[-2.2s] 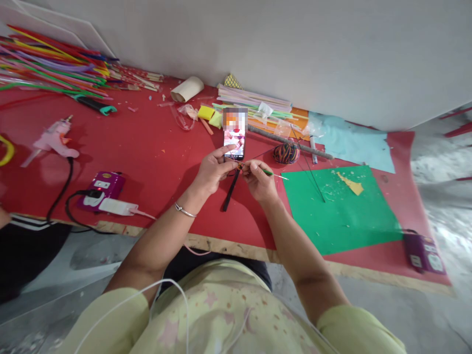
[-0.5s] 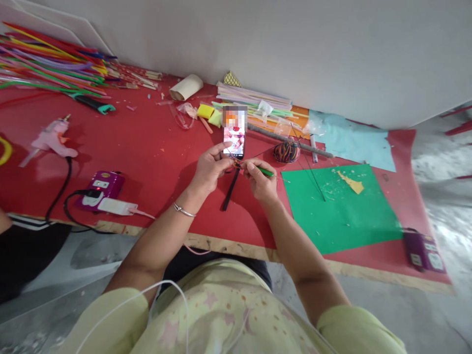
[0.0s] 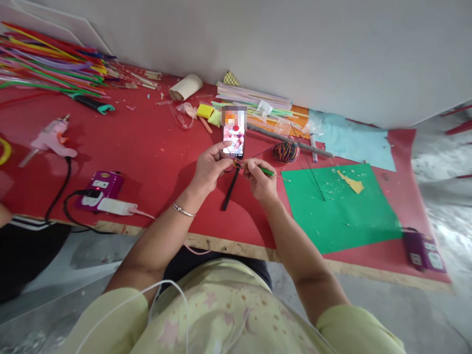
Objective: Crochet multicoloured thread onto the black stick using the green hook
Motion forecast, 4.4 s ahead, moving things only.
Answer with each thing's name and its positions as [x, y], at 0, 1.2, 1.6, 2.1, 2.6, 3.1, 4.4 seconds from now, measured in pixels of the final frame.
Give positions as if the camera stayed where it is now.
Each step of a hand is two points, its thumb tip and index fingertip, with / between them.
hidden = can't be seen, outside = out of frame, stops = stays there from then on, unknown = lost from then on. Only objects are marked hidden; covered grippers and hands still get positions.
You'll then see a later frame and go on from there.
right hand: [249, 162]/[246, 165] [248, 162]/[246, 161] [247, 163]/[246, 161] [247, 164]/[245, 161] [249, 163]/[244, 167] [251, 163]/[248, 167] [257, 156]/[246, 161]

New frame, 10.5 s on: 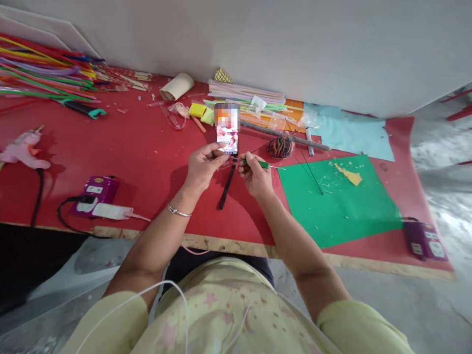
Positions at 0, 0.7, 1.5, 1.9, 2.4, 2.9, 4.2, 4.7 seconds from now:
green crochet hook: [257, 164] [253, 165] [246, 167] [247, 165] stops
right hand: [247, 151]/[242, 158] [246, 154]/[241, 158] [233, 165]/[236, 160] [235, 165]/[239, 155] [234, 164]/[240, 160] [234, 166]/[240, 153] [233, 163]/[238, 153] [236, 160]/[237, 159]

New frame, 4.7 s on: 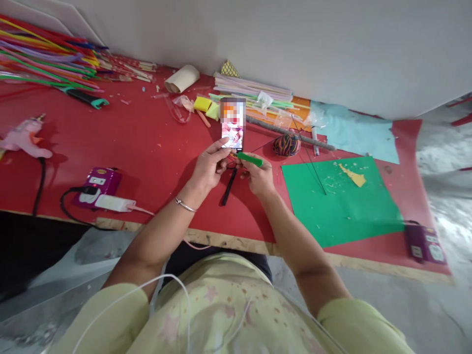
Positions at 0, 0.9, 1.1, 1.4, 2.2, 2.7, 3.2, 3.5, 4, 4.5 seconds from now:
green crochet hook: [250, 159] [246, 152] [246, 151] [247, 152] [258, 165] [257, 170] [257, 163] [256, 163] [255, 164] [254, 166]

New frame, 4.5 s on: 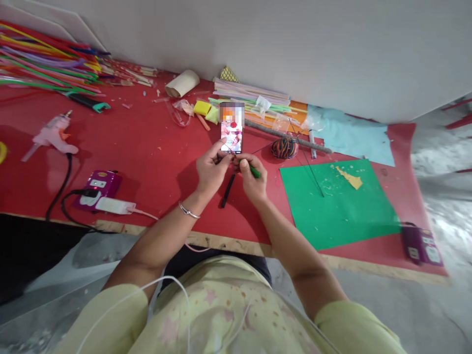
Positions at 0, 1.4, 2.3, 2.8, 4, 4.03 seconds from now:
green crochet hook: [252, 169] [267, 171] [262, 165] [256, 167] stops
left hand: [233, 156]/[229, 139] [231, 155]/[233, 142] [239, 153]/[237, 136] [238, 151]/[233, 132] [235, 152]/[235, 141] [235, 153]/[235, 141]
right hand: [242, 161]/[236, 158] [249, 171]/[238, 162] [255, 149]/[245, 154] stops

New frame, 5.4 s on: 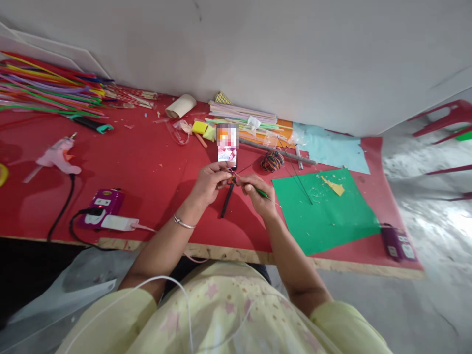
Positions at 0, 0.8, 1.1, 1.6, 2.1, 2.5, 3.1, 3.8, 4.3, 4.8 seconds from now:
green crochet hook: [259, 191] [259, 196] [259, 196] [259, 196] [258, 197] [258, 197] [252, 198] [258, 199] [261, 204] [262, 207]
left hand: [232, 175]/[233, 166] [233, 172]/[234, 168] [235, 176]/[234, 169] [235, 176]/[234, 171] [238, 176]/[235, 171] [239, 178]/[238, 167] [242, 175]/[239, 161] [237, 180]/[240, 170] [237, 181]/[240, 171] [236, 183]/[240, 174]
right hand: [245, 187]/[239, 182] [243, 191]/[237, 185] [243, 190]/[238, 186] [244, 189]/[238, 185] [244, 189]/[239, 184] [246, 189]/[240, 186] [243, 188]/[239, 184] [244, 195]/[238, 190] [245, 199]/[240, 191] [246, 202]/[239, 196]

